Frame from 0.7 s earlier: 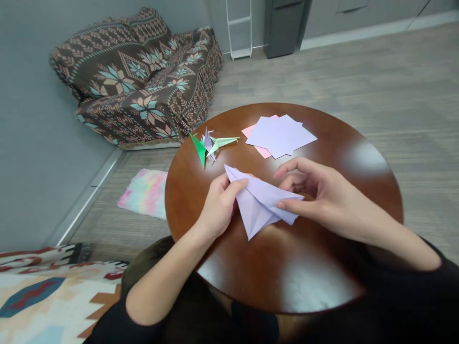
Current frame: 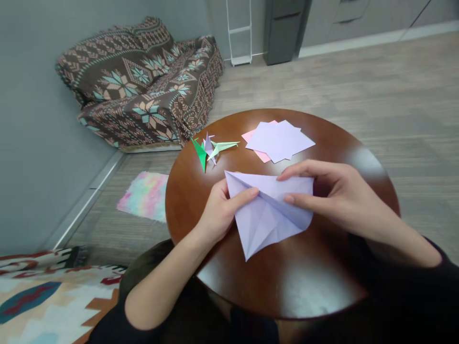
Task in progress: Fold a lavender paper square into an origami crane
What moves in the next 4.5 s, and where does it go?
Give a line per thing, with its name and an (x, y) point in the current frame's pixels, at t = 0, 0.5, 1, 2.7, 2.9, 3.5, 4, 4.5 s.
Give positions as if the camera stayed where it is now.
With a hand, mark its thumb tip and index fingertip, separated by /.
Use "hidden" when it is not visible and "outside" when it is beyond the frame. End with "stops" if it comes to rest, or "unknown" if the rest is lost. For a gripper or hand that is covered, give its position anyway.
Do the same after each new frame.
creased lavender paper: (267, 207) (270, 214) (291, 189) (251, 189) (255, 185) (243, 188) (245, 191) (249, 191)
left hand: (262, 189)/(259, 185) (264, 192)/(263, 187) (258, 192)/(267, 174) unknown
right hand: (282, 197)/(279, 185) (280, 194)/(280, 190) (293, 175)/(293, 169) (274, 197)/(268, 191) (278, 186)/(273, 183) (274, 190)/(274, 188) (273, 189)/(292, 195) (274, 183)/(284, 173)

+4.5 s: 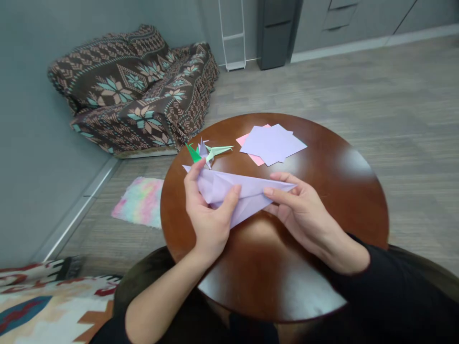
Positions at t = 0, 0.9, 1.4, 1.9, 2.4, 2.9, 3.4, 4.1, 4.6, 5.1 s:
creased lavender paper: (242, 195) (250, 229) (242, 234) (254, 219) (252, 226) (248, 222) (246, 224) (225, 245) (238, 228) (242, 226)
left hand: (239, 185)/(210, 161) (254, 223)/(248, 219) (253, 224)/(242, 225) (262, 213)/(253, 203) (257, 215)/(256, 213) (255, 215)/(249, 212) (252, 218)/(247, 214) (238, 234)/(237, 234) (243, 220)/(242, 219) (250, 222)/(247, 218)
right hand: (266, 187)/(276, 177) (260, 211)/(268, 209) (262, 215)/(276, 212) (258, 202)/(262, 203) (261, 198)/(265, 203) (269, 186)/(270, 191) (268, 194)/(271, 193) (263, 228)/(270, 229) (258, 212)/(261, 209) (256, 211)/(264, 215)

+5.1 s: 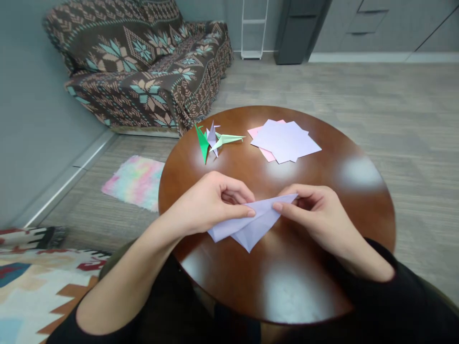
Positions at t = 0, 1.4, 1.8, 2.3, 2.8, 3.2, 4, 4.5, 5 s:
creased lavender paper: (251, 221) (252, 223) (253, 224) (252, 227) (255, 232) (263, 230) (262, 238) (256, 244) (255, 239)
left hand: (261, 217)/(257, 213) (261, 216)/(257, 214) (266, 220)/(261, 215) (265, 221)/(261, 217) (269, 226)/(263, 222) (272, 227)/(265, 214) (272, 236)/(267, 211) (264, 242)/(263, 222) (266, 233)/(261, 217)
right hand: (269, 207)/(275, 213) (277, 199)/(279, 203) (267, 210)/(271, 211) (267, 211)/(269, 212) (262, 224)/(272, 231) (267, 221)/(273, 225) (270, 234)/(279, 240) (276, 222)/(277, 224) (291, 188)/(293, 191)

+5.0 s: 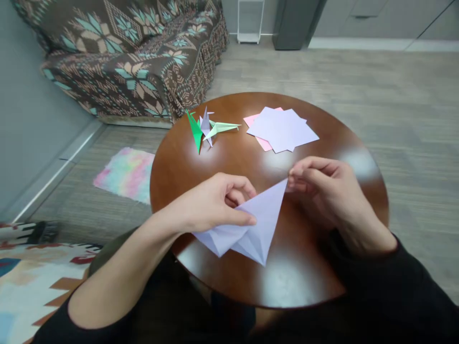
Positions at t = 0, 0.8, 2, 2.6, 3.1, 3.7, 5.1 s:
creased lavender paper: (250, 229) (264, 225) (266, 233) (266, 231) (277, 244) (284, 253) (264, 229)
left hand: (260, 224)/(256, 208) (285, 184)/(271, 193) (268, 172)/(256, 178) (268, 172)/(259, 177) (274, 184)/(264, 187) (276, 187)/(268, 191) (258, 170)/(244, 182)
right hand: (287, 177)/(289, 180) (258, 204)/(264, 208) (259, 207)/(271, 215) (260, 203)/(271, 214) (261, 202)/(265, 203) (266, 198)/(271, 200) (266, 211)/(268, 214)

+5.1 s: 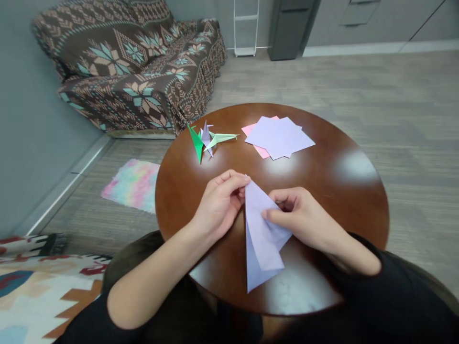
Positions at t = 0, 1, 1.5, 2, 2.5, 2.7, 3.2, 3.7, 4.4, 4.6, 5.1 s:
creased lavender paper: (263, 235) (262, 219) (264, 204) (263, 202) (259, 177) (266, 179) (263, 186) (258, 186) (253, 193) (253, 192) (258, 191)
left hand: (254, 179)/(242, 190) (261, 180)/(254, 189) (264, 195)/(252, 197) (247, 183)/(235, 186) (239, 167)/(232, 170) (246, 176)/(243, 171) (241, 175)/(252, 159) (243, 171)/(252, 166) (256, 178)/(254, 173) (251, 173)/(250, 172) (240, 165)/(238, 161)
right hand: (264, 218)/(266, 220) (264, 203)/(265, 209) (270, 187)/(272, 197) (282, 175)/(290, 194) (281, 177)/(277, 174) (286, 172)/(284, 171) (279, 198)/(260, 193) (269, 193)/(266, 197) (268, 192)/(272, 198) (267, 192)/(272, 202) (272, 191)/(280, 202)

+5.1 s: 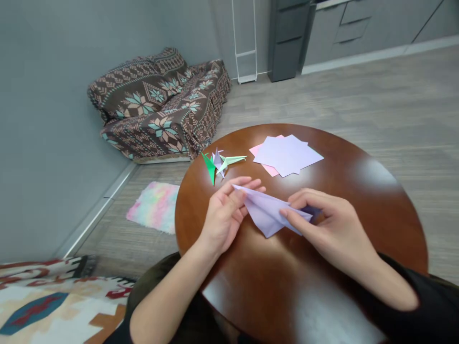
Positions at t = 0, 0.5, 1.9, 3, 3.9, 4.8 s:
creased lavender paper: (269, 211) (269, 247) (262, 268) (267, 265) (268, 268) (264, 268)
left hand: (250, 189)/(249, 184) (273, 205)/(271, 192) (286, 228)/(292, 244) (288, 218)/(293, 243) (293, 225)/(295, 251) (279, 213)/(289, 237)
right hand: (283, 211)/(292, 222) (266, 231)/(273, 247) (282, 202)/(286, 217) (275, 213)/(288, 225) (277, 207)/(282, 216) (280, 203)/(282, 213)

